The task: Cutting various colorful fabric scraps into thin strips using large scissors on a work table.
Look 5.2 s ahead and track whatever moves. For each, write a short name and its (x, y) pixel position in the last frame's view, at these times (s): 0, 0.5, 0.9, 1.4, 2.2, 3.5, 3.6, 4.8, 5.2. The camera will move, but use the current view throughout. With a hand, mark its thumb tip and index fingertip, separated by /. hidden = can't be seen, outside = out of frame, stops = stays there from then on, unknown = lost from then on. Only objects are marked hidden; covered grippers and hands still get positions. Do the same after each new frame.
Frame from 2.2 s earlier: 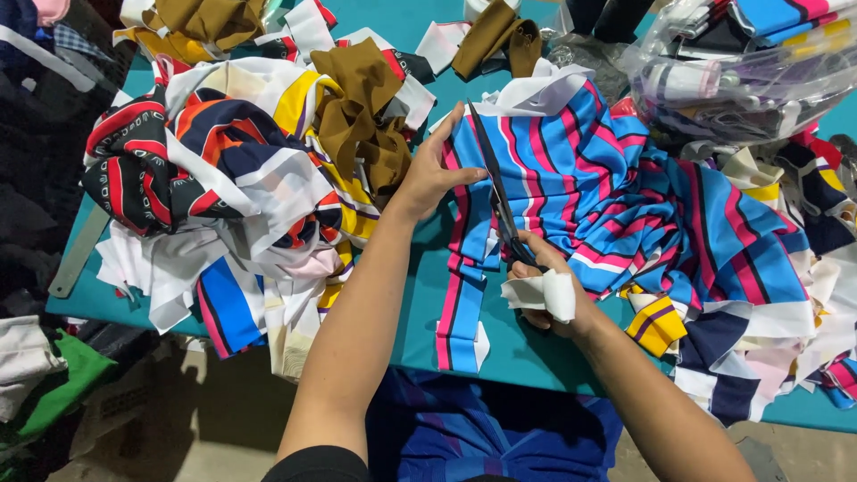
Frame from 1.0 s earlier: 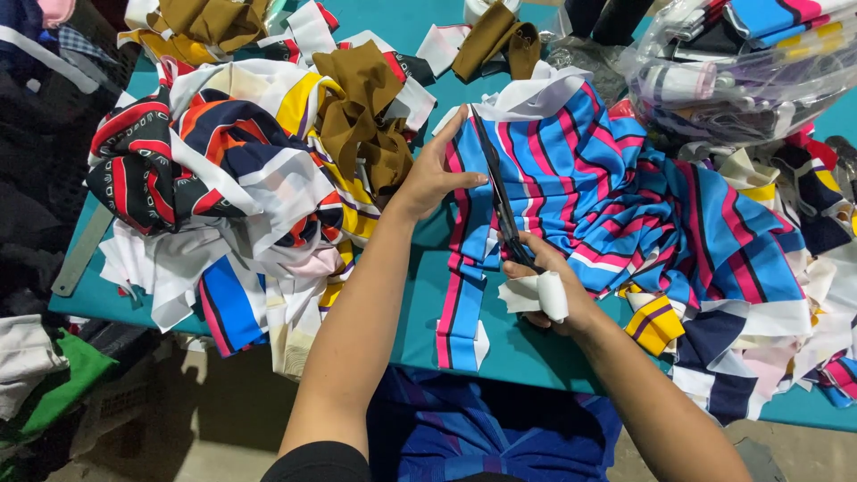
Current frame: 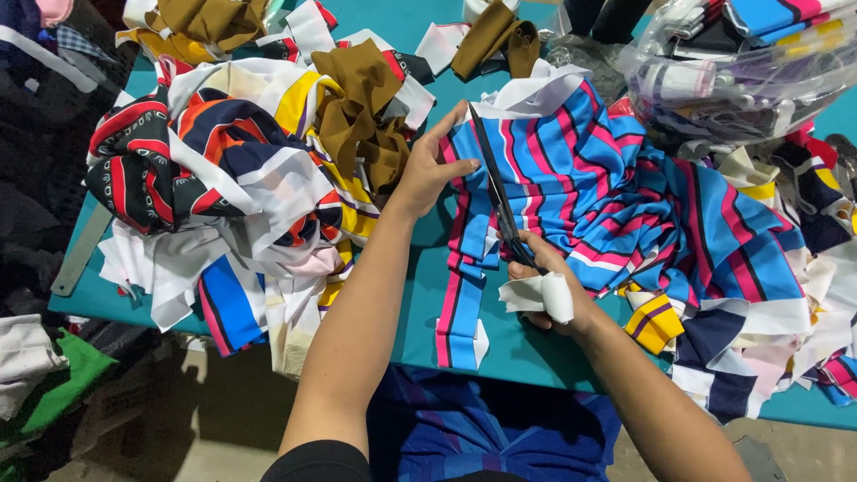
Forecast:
left hand: (482, 168)/(464, 105) (483, 171)/(462, 105) (471, 127)/(461, 114) (472, 127)/(466, 157) (464, 130)/(457, 132) (447, 142)/(460, 143) (445, 142)/(457, 142) (460, 138)/(471, 140) (462, 142)/(480, 148)

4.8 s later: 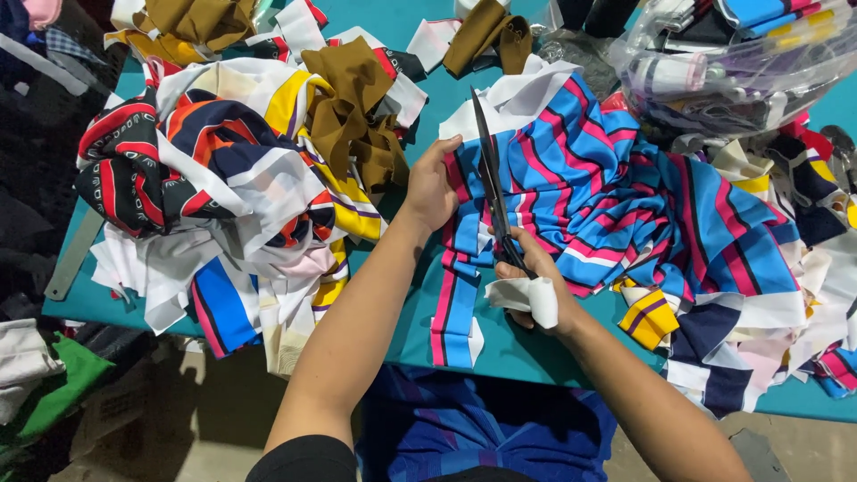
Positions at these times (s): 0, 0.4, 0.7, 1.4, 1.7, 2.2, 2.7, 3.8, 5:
large black scissors: (497, 204) (499, 199) (498, 199) (499, 200) (503, 197) (502, 200) (505, 197) (575, 185) (575, 185)
blue and pink fabric strip: (462, 249) (463, 250) (462, 250) (461, 251) (462, 252) (463, 252) (463, 252) (462, 249) (478, 237)
left hand: (453, 136)/(465, 138) (455, 140)/(474, 146) (455, 138)/(475, 141) (460, 144)/(480, 148) (467, 150)/(485, 156) (469, 154)/(486, 157) (469, 161)/(484, 159) (476, 145)/(483, 144) (447, 123)/(445, 135)
right hand: (494, 264)/(487, 233) (496, 263)/(490, 231) (494, 261)/(488, 228) (488, 259)/(487, 229) (493, 256)/(491, 227) (488, 258)/(489, 231) (490, 256)/(490, 230) (590, 203)/(640, 151) (487, 257)/(471, 250)

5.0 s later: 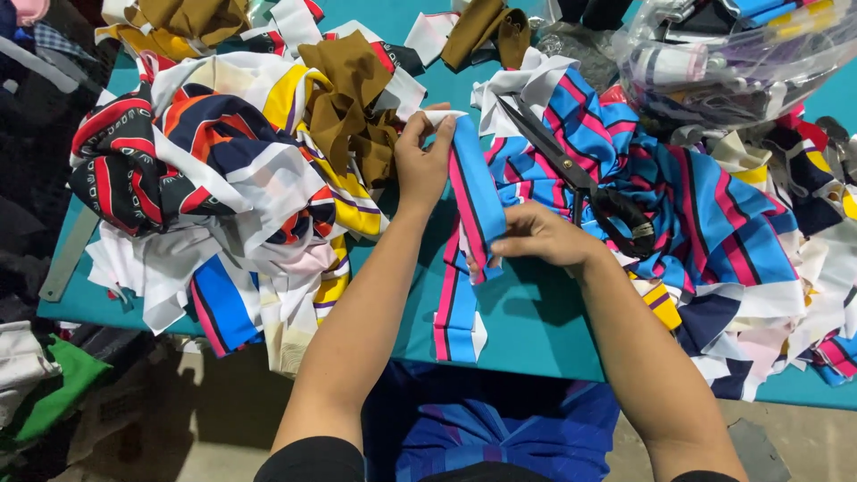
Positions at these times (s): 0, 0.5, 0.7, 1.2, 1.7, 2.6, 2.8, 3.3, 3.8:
blue and pink fabric strip: (482, 230) (554, 252) (585, 251) (569, 261) (553, 328) (558, 327) (542, 324) (526, 313) (474, 290)
left hand: (449, 116)/(448, 129) (454, 120)/(455, 123) (469, 131)/(456, 146) (539, 270)/(581, 264) (505, 259)/(513, 254) (559, 354)/(541, 275) (542, 311)/(533, 323) (533, 271)/(520, 283) (367, 205)/(391, 236)
right hand: (491, 250)/(476, 244) (598, 309)/(563, 311) (616, 312)/(587, 303) (572, 281)/(547, 243) (584, 390)/(564, 361) (564, 355)/(554, 286) (536, 347)/(538, 287) (517, 352)/(532, 360) (576, 375)/(585, 382)

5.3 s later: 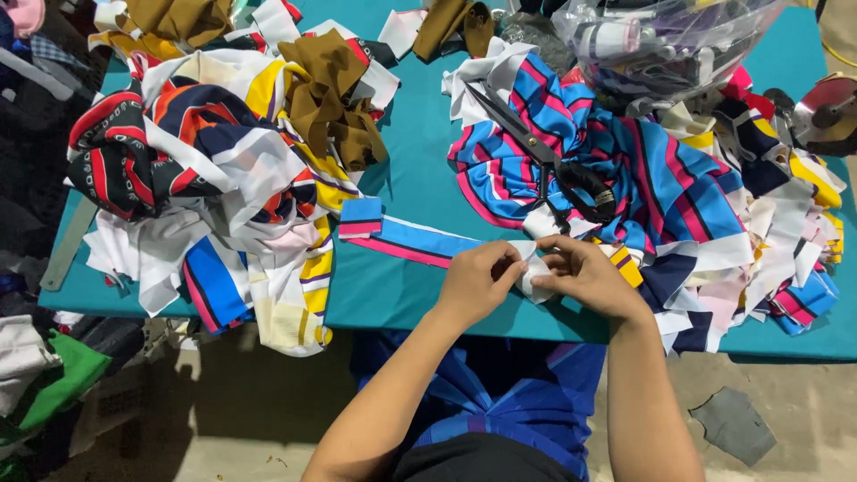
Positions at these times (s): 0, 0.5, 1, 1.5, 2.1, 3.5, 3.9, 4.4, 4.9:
blue and pink fabric strip: (435, 246) (443, 250) (435, 248) (438, 247) (495, 236) (484, 249) (423, 248) (443, 250) (448, 249)
left hand: (525, 263)/(518, 266) (519, 258)/(515, 262) (519, 254)/(525, 255) (489, 241)/(495, 242) (362, 218)/(363, 223) (380, 247)/(380, 233) (377, 244)/(381, 240) (395, 238)/(379, 237) (376, 229)/(373, 234)
right hand: (530, 286)/(525, 250) (568, 257)/(565, 255) (524, 256)/(521, 252) (548, 247)/(536, 253) (648, 242)/(636, 240) (603, 227)/(591, 229) (436, 232)/(427, 242) (452, 272)/(459, 251) (506, 246)/(520, 244)

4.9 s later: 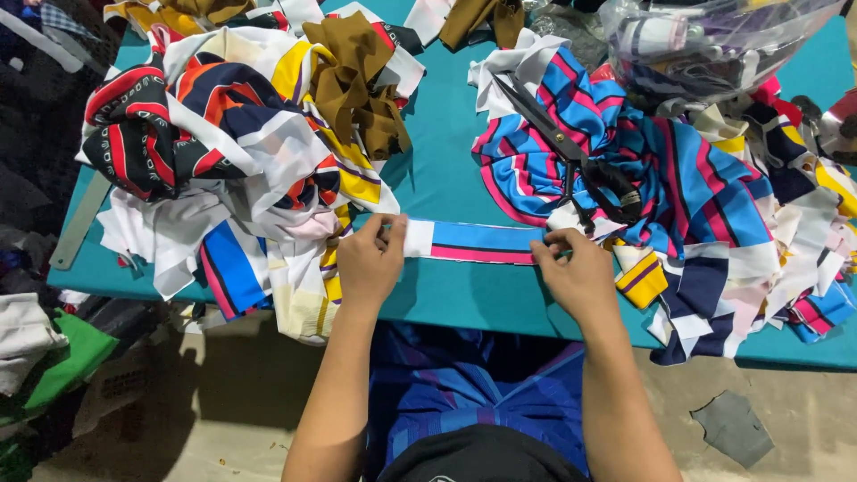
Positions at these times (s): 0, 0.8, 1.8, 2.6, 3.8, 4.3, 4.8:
blue and pink fabric strip: (474, 242) (487, 243) (515, 265) (484, 264) (500, 262) (504, 268) (519, 272)
left hand: (402, 219)/(397, 224) (416, 242)/(426, 226) (437, 271)/(431, 250) (468, 268)/(467, 267) (475, 280)/(486, 268) (484, 289)/(504, 243) (498, 290)/(522, 259)
right hand: (533, 242)/(546, 241) (557, 252)/(553, 236) (588, 255)/(586, 242) (495, 251)/(495, 229) (516, 265)/(523, 242) (529, 268)/(538, 254) (535, 270)/(539, 267)

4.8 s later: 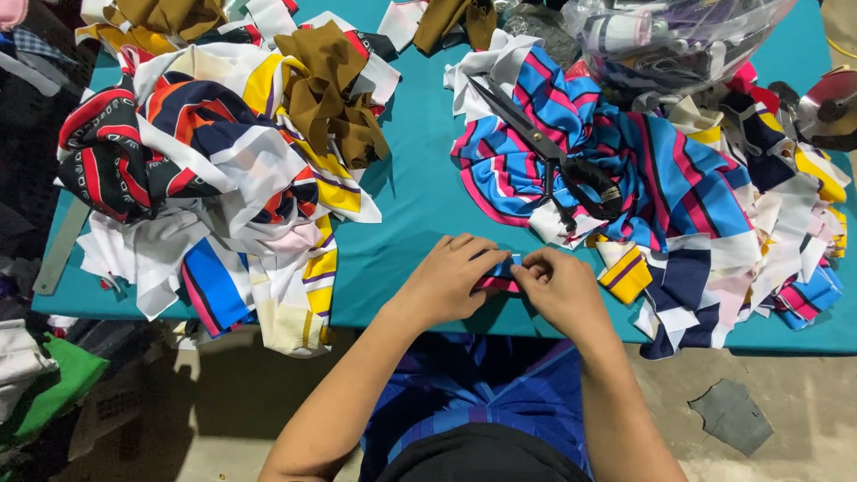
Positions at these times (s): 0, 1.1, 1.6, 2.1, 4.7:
blue and pink fabric strip: (502, 273) (506, 270) (517, 276) (578, 237) hidden
left hand: (482, 292)/(504, 260) (480, 284)/(479, 282) (507, 284)/(510, 284) (572, 240)/(580, 227) (615, 27)/(620, 25)
right hand: (517, 270)/(522, 267) (523, 270)/(532, 257) (517, 287)/(521, 268) (580, 250)/(582, 230) unknown

